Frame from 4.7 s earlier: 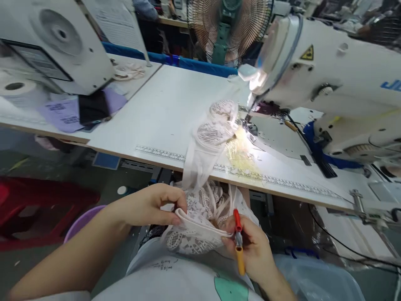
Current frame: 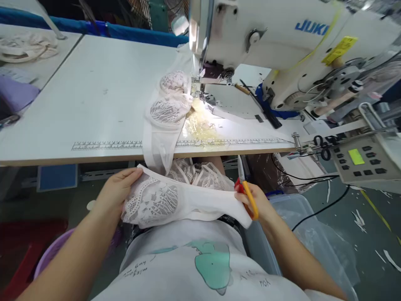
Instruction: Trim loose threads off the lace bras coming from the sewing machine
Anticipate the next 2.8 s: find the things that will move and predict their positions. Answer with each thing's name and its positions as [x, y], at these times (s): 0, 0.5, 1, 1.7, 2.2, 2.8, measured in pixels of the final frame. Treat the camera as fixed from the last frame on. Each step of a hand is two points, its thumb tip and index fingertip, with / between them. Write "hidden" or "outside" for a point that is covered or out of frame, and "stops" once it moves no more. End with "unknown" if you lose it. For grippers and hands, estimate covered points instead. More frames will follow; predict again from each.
scissors with red and orange handles: [245, 191] [240, 178] [237, 178] [242, 123] [248, 114] [248, 114]
pale pink lace bra: [175, 202] [176, 192] [174, 187] [146, 157] [134, 150] [124, 143]
left hand: [148, 172]/[141, 173] [151, 164]/[146, 160] [146, 165]/[143, 161] [127, 103]/[125, 107] [107, 107]/[104, 111] [74, 86]/[77, 90]
right hand: [233, 195]/[238, 197] [227, 181]/[229, 179] [226, 180]/[230, 180] [238, 130]/[244, 129] [164, 150]/[162, 133] [160, 144]/[146, 135]

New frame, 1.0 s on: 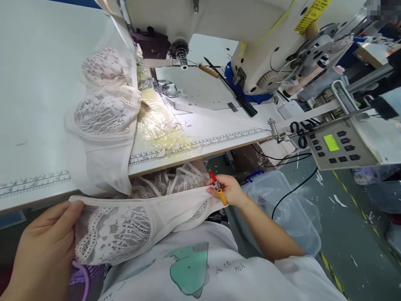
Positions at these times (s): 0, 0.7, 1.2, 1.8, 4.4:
scissors with red and orange handles: [217, 187] [214, 122] [220, 109] stops
pale pink lace bra: [138, 224] [69, 208] [18, 220] outside outside
left hand: [89, 203]/[84, 198] outside outside unknown
right hand: [205, 193]/[210, 190] [210, 130]/[217, 128] [93, 196]/[86, 166] [88, 184]/[57, 175] [176, 125]/[179, 127]

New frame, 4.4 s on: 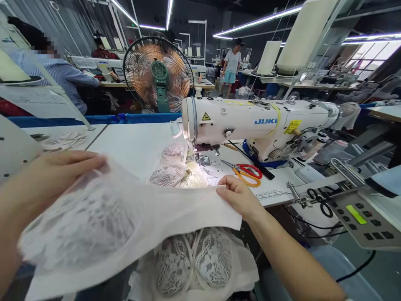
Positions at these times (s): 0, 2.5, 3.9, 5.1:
pale pink lace bra: [119, 226] [169, 196] [148, 191] [163, 193]
right hand: [218, 191]/[219, 192] [236, 209]/[232, 209] [195, 198]/[192, 201] [218, 200]/[215, 203]

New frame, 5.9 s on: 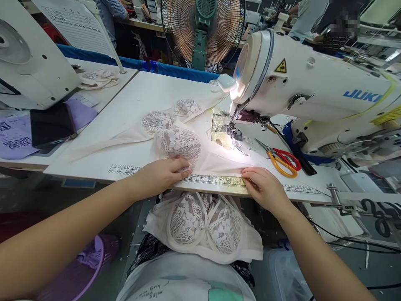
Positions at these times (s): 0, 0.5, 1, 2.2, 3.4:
pale pink lace bra: [191, 151] [198, 146] [201, 145] [198, 151] [194, 147]
right hand: [247, 180]/[241, 180] [251, 174]/[251, 176] [258, 175]/[253, 177] [250, 174]/[250, 177] [234, 196]/[232, 197]

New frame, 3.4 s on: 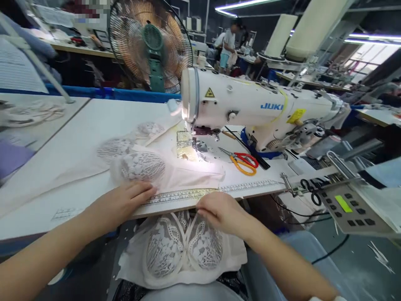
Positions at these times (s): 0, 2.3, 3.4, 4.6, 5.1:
scissors with red and orange handles: [241, 161] [241, 161] [241, 161] [216, 146] [219, 146]
pale pink lace bra: [157, 171] [88, 178] [147, 180] [149, 199] [145, 207]
left hand: [135, 196]/[157, 192] [73, 95]/[99, 108] [152, 215]/[161, 205] [154, 201]/[164, 186] [142, 186]/[144, 182]
right hand: [200, 210]/[199, 212] [177, 198]/[171, 200] [207, 195]/[201, 182] [218, 145]/[220, 144] [164, 217]/[159, 194]

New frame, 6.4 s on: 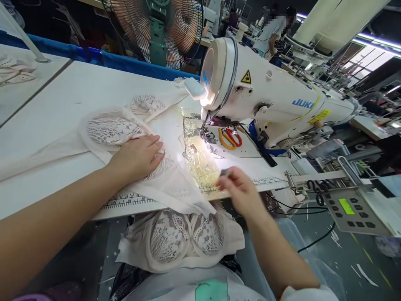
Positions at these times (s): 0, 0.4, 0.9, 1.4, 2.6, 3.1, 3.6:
pale pink lace bra: [160, 177] [144, 190] [147, 178] [148, 182] [154, 180] [165, 173] [152, 169]
small dark grey marking chalk: [224, 173] [195, 182] [172, 176] [167, 157] [207, 180] [199, 177] hidden
left hand: [162, 154]/[162, 144] [148, 170]/[149, 160] [149, 169]/[143, 170] [151, 177]/[157, 158] [172, 165]/[177, 166] [166, 143]/[160, 151] [150, 196]/[159, 193]
right hand: [221, 174]/[221, 180] [196, 184]/[196, 190] [178, 184]/[181, 186] [173, 166]/[178, 166] [210, 185]/[215, 190] [199, 176]/[208, 180] [221, 198]/[220, 203]

